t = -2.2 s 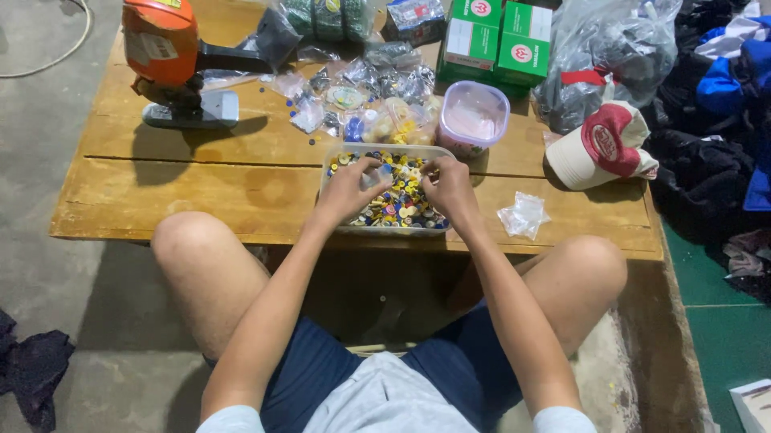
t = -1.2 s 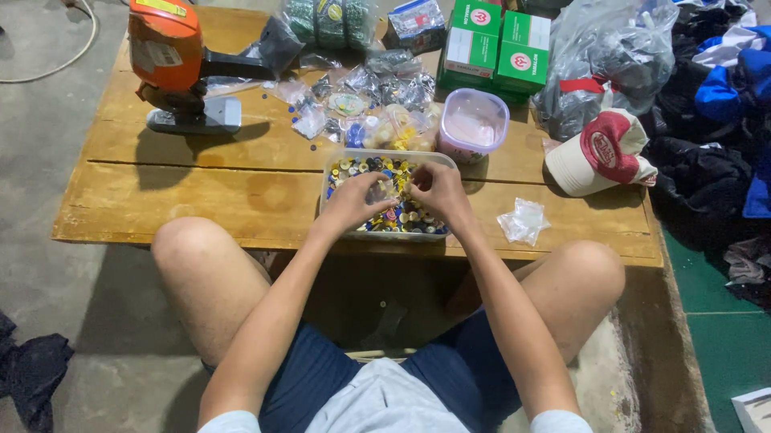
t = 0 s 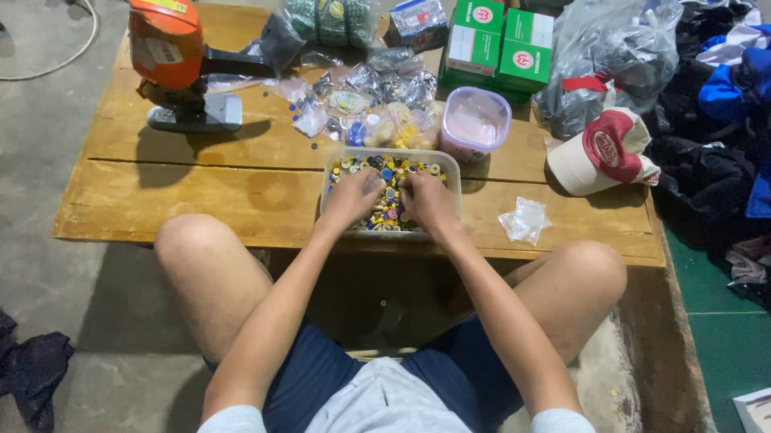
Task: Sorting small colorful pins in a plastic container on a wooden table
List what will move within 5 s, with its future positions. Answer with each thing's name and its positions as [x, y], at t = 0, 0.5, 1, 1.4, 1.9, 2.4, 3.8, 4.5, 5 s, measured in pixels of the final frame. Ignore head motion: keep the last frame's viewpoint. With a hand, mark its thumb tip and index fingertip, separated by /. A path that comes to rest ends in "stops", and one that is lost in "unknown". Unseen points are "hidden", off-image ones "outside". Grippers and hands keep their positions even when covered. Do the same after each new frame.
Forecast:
small clear plastic bag: [372, 183] [355, 165] [372, 197] [362, 184] [366, 180] [367, 177] [360, 194] [364, 188] [364, 185]
left hand: [384, 189]/[381, 178] [371, 153]/[374, 165] [380, 213]/[381, 195] [380, 190]/[377, 185] [387, 183]/[389, 177] [380, 174]/[385, 170] [359, 201]/[366, 192] [373, 197]/[372, 183] [379, 197]/[379, 192]
right hand: [402, 193]/[403, 190] [411, 196]/[409, 188] [414, 207]/[413, 192] [404, 199]/[406, 191] [391, 190]/[391, 179] [396, 182]/[396, 161] [407, 171]/[407, 161] [403, 174]/[403, 166] [395, 195]/[397, 187]

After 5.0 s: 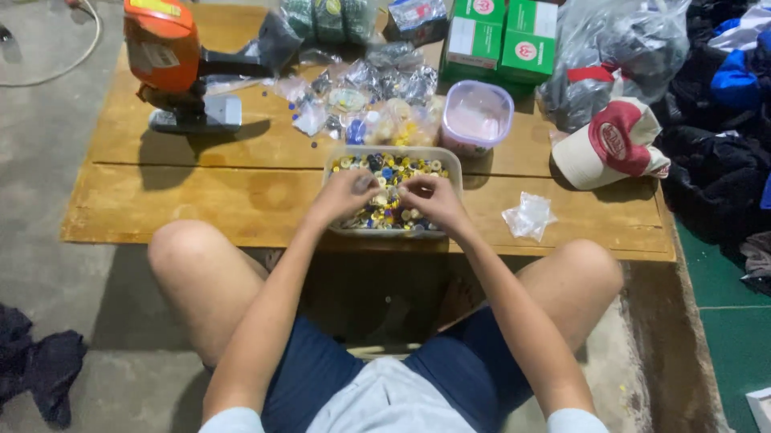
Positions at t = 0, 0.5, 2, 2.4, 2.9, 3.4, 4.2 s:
small clear plastic bag: [364, 184] [364, 179] [369, 190] [373, 189] [350, 168] [362, 180] [363, 191]
left hand: [379, 195]/[378, 191] [384, 190]/[385, 180] [378, 199]/[378, 188] [378, 202]/[381, 187] [363, 168]/[369, 155] [363, 184]/[368, 177] [372, 207]/[369, 189]
right hand: [394, 194]/[396, 185] [384, 190]/[387, 177] [443, 147]/[436, 156] [431, 188]/[425, 177] [422, 165]/[416, 171] [434, 168]/[416, 162] [414, 187]/[415, 177]

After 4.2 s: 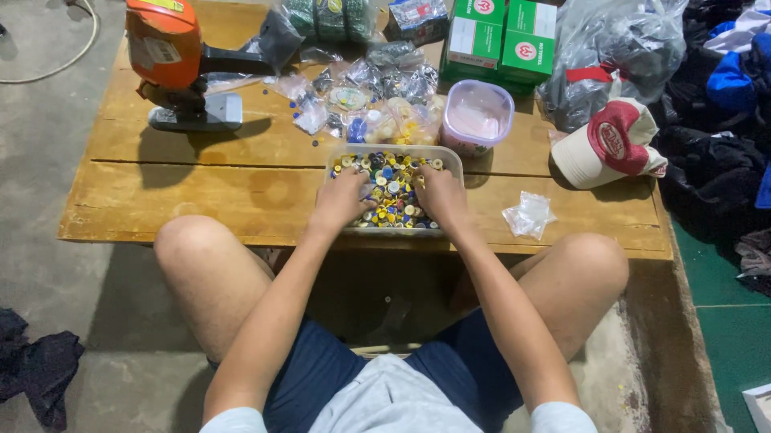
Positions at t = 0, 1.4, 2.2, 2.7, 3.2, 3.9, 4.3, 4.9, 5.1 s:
handful of white buttons: hidden hidden hidden hidden hidden [425, 170] [422, 178] [402, 197] [399, 198]
left hand: [374, 206]/[371, 188] [374, 203]/[372, 187] [387, 184]/[386, 177] [386, 182]/[388, 175] [360, 213]/[361, 200] [364, 207]/[366, 200] [363, 222]/[371, 203] [379, 180]/[380, 179] [390, 183]/[392, 177]
right hand: [415, 187]/[416, 177] [416, 174]/[399, 174] [389, 182]/[391, 174] [391, 177]/[393, 172] [397, 163]/[401, 161] [423, 159]/[424, 162] [416, 166]/[415, 167] [397, 181]/[386, 183] [399, 176]/[384, 183]

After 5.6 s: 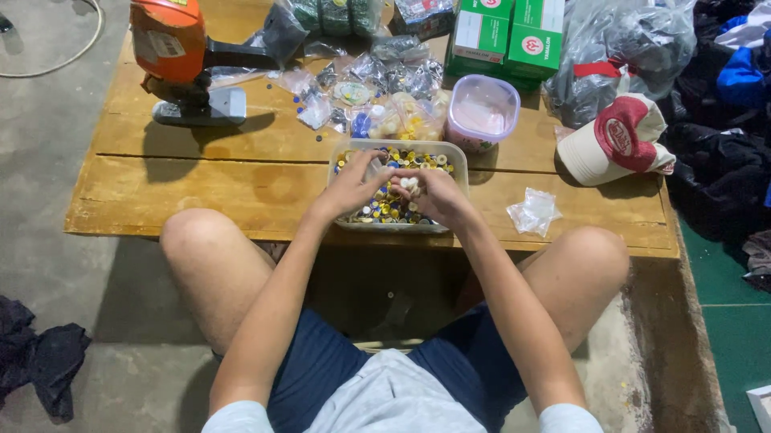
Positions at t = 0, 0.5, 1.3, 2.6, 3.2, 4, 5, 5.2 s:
small clear plastic bag: [375, 170] [384, 178] [386, 180] [388, 179] [377, 178] [365, 166] stops
left hand: [394, 176]/[386, 158] [396, 200]/[394, 168] [398, 195]/[393, 166] [410, 195]/[395, 143] [384, 188]/[368, 189] [380, 156]/[377, 161] [379, 172]/[370, 172] [379, 168]/[369, 171]
right hand: [411, 179]/[394, 172] [405, 171]/[401, 160] [403, 180]/[395, 159] [398, 170]/[395, 132] [429, 190]/[429, 179] [402, 175]/[393, 164] [412, 179]/[402, 170] [411, 180]/[400, 171]

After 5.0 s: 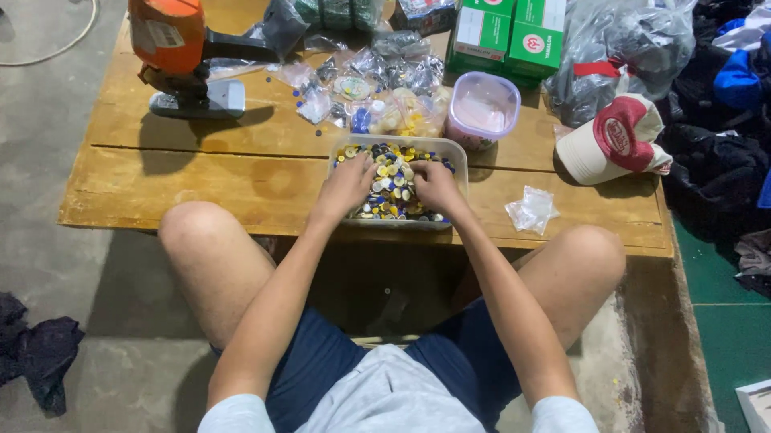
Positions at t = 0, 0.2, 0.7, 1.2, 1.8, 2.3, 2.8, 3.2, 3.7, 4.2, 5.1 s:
small clear plastic bag: [367, 168] [369, 164] [377, 173] [385, 180] [372, 172] [374, 166] [383, 171] [372, 165] [368, 169] [363, 169] [371, 155]
left hand: [380, 168]/[371, 168] [381, 164]/[370, 167] [386, 179]/[379, 167] [390, 192]/[393, 171] [376, 178]/[381, 162] [393, 178]/[389, 159] [401, 183]/[396, 162] [389, 161]/[393, 160] [383, 189]/[366, 167] [376, 186]/[370, 165] [396, 168]/[382, 154]
right hand: [413, 175]/[402, 166] [412, 176]/[401, 166] [418, 178]/[410, 174] [431, 193]/[429, 187] [426, 190]/[423, 187] [401, 168]/[402, 162] [403, 170]/[399, 164] [409, 162]/[403, 151] [421, 191]/[419, 182] [413, 180]/[412, 179] [394, 166]/[398, 159]

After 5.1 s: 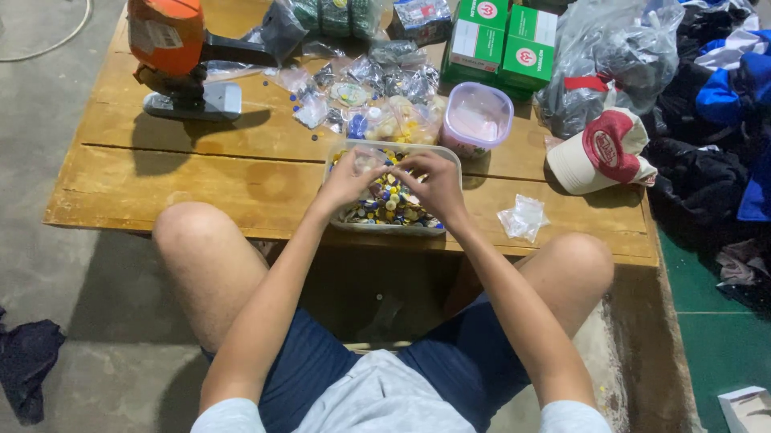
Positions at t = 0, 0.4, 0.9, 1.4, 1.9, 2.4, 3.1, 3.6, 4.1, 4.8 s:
small clear plastic bag: [367, 160] [381, 177] [360, 169] [365, 177] [360, 159] [370, 166] [364, 162] [372, 167] [366, 171] [373, 165]
left hand: [392, 173]/[378, 159] [395, 189]/[394, 178] [364, 184]/[358, 179] [369, 195]/[367, 183] [375, 164]/[360, 158] [380, 176]/[369, 170] [376, 170]/[363, 167] [383, 181]/[370, 171] [378, 184]/[376, 175] [395, 173]/[389, 173]
right hand: [390, 171]/[394, 164] [395, 168]/[390, 165] [397, 193]/[400, 189] [427, 191]/[427, 187] [406, 174]/[396, 165] [409, 198]/[407, 200] [430, 191]/[427, 179] [394, 193]/[401, 189] [397, 182]/[394, 178] [399, 162]/[399, 152]

